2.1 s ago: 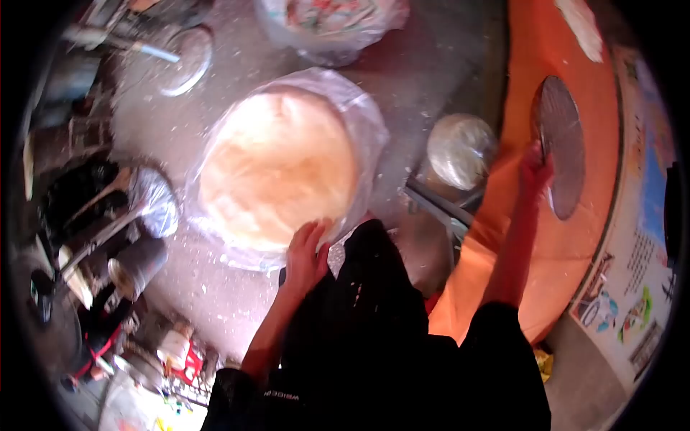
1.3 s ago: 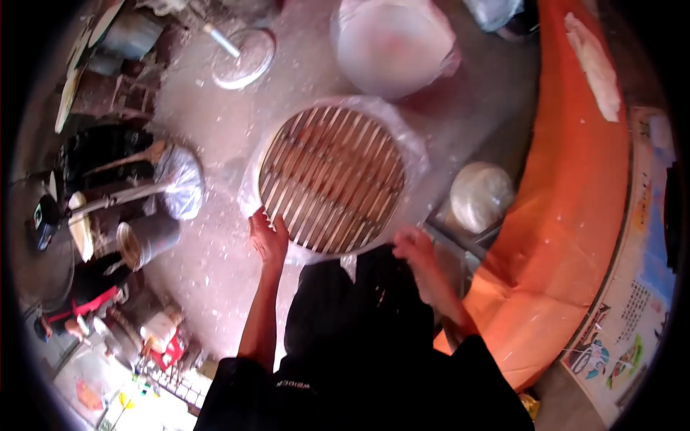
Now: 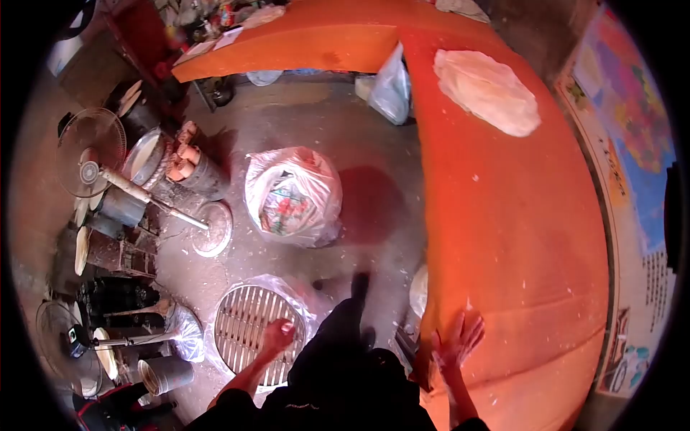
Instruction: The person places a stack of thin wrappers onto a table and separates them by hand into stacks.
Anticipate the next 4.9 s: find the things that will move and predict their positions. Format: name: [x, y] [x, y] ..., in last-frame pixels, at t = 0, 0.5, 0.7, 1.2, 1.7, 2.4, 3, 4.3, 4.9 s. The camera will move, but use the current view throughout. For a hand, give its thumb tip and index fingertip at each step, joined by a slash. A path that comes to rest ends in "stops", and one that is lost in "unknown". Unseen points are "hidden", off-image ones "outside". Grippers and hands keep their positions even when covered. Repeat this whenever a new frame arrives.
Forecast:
large stack of thin wrappers: [487, 91] [487, 91] [487, 91] [487, 91] [478, 91] [483, 87] [485, 92] [476, 95] [474, 101]
left hand: [292, 327]/[289, 322] [312, 220]/[311, 221] [322, 181]/[321, 181] [360, 142]/[360, 141] [402, 80]/[404, 84] [467, 59]/[473, 59] [476, 52]/[483, 54] [473, 53]/[480, 57] [465, 81]/[468, 85]
right hand: [436, 332]/[464, 313] [430, 237]/[450, 223] [425, 177]/[437, 170] [460, 118]/[453, 120] [471, 89]/[461, 89] [470, 87]/[470, 91] [486, 99]/[483, 99] [480, 100]/[479, 101] [478, 100]/[476, 101]

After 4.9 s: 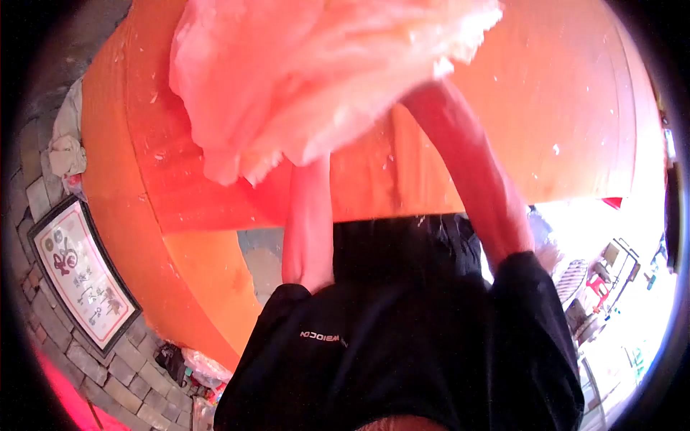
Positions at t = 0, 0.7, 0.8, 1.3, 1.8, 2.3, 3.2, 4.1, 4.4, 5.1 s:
large stack of thin wrappers: [323, 70] [328, 51] [327, 53] [528, 53] [621, 148] hidden [646, 138] [640, 136] stops
left hand: [323, 107]/[332, 99] [315, 143]/[321, 139] [321, 144]/[326, 141] [482, 180]/[477, 174] [579, 209]/[573, 201] unknown
right hand: [384, 80]/[379, 82] [277, 28]/outside [261, 44]/outside unknown

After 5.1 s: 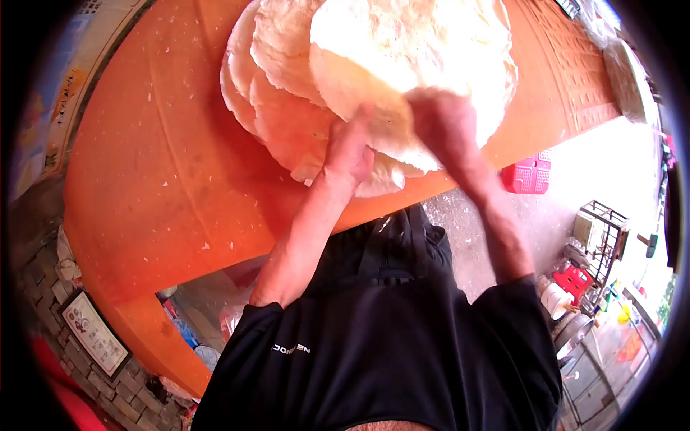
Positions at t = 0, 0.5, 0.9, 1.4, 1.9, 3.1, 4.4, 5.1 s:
small stack of thin round wrappers: [408, 59] [424, 52] [390, 63] outside [344, 14] hidden [336, 102] [327, 125]
left hand: [369, 109]/[372, 97] [330, 108]/[358, 99] [345, 115]/[359, 106] [298, 104]/[306, 105] [320, 94]/[331, 93] [338, 84]/[344, 90] [297, 184]/[308, 177] [273, 186]/[312, 159]
right hand: [427, 102]/[424, 102] [422, 120]/[414, 118] [386, 154]/[378, 136] [480, 4]/outside [372, 56]/[368, 58] [418, 4]/[408, 1] [391, 155]/[375, 149] [361, 191]/[358, 174]

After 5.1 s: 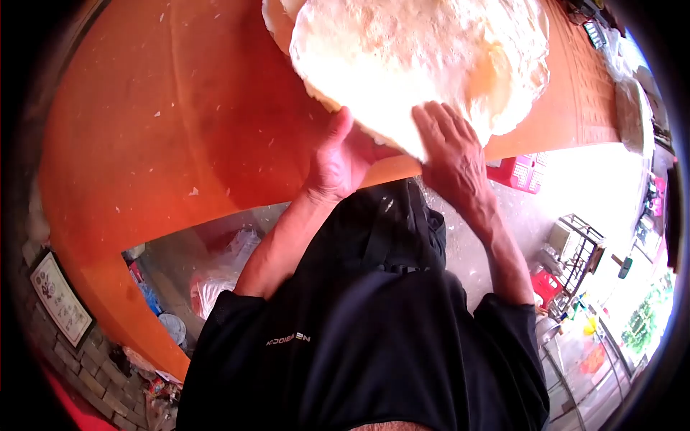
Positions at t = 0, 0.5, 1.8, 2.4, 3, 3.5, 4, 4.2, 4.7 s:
small stack of thin round wrappers: [397, 62] outside [601, 22] outside outside outside stops
left hand: [342, 102]/[379, 89] [387, 77]/[388, 71] [396, 89]/[403, 86] [367, 48]/[367, 50] [355, 26]/[356, 11] [349, 20]/[346, 6] [360, 12]/outside [360, 12]/outside [371, 24]/[372, 15]
right hand: [426, 136]/[426, 117] outside [585, 22]/[578, 10] unknown

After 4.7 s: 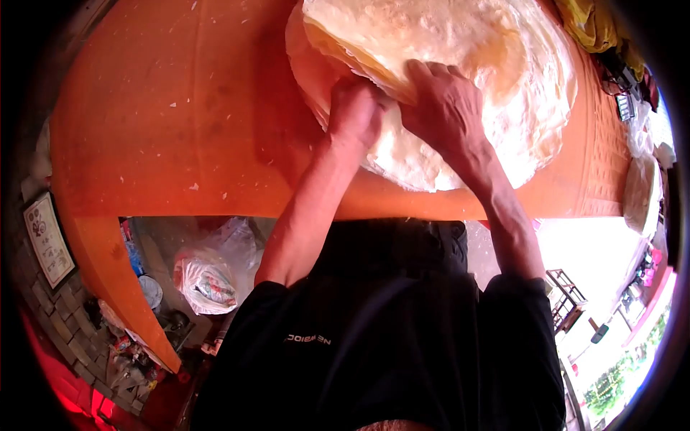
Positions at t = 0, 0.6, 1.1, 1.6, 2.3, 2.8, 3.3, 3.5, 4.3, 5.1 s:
small stack of thin round wrappers: [410, 38] [563, 46] [587, 46] [424, 61] [402, 97] [339, 93] [379, 84] [381, 81] [201, 143] [207, 133]
few thin round wrappers: hidden hidden hidden hidden hidden hidden hidden hidden [375, 36] [420, 38]
left hand: [383, 77]/[388, 64] [379, 129]/[381, 119] [363, 138]/[368, 124] [360, 153]/[372, 142] [318, 160]/[359, 135] [215, 152]/[245, 112] [287, 114]/[284, 101] [290, 112]/[285, 102] [164, 193]/[165, 186] [170, 218]/[161, 216]

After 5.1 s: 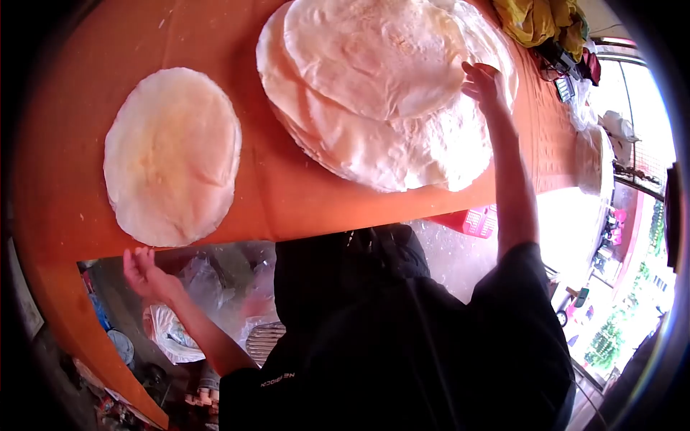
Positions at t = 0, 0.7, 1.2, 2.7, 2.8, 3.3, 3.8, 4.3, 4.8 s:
few thin round wrappers: [375, 54] [417, 78] [429, 76] [423, 64] [416, 59] [398, 84] [394, 92] [398, 112] [398, 122]
left hand: [141, 251]/[130, 250] [362, 119]/[389, 103] [395, 108]/[403, 88] [364, 115]/[381, 109] [366, 117]/[381, 108] [353, 116]/[377, 111] [346, 174]/[348, 172] [363, 170]/[361, 166] [397, 185]/[387, 166]
right hand: [462, 61]/[470, 66] [493, 79]/[485, 80] [436, 144]/[435, 110] [418, 117]/[418, 118] [408, 115]/[407, 116] [399, 133]/[393, 117] [423, 139]/[419, 139] [430, 159]/[421, 153] [414, 186]/[418, 154]

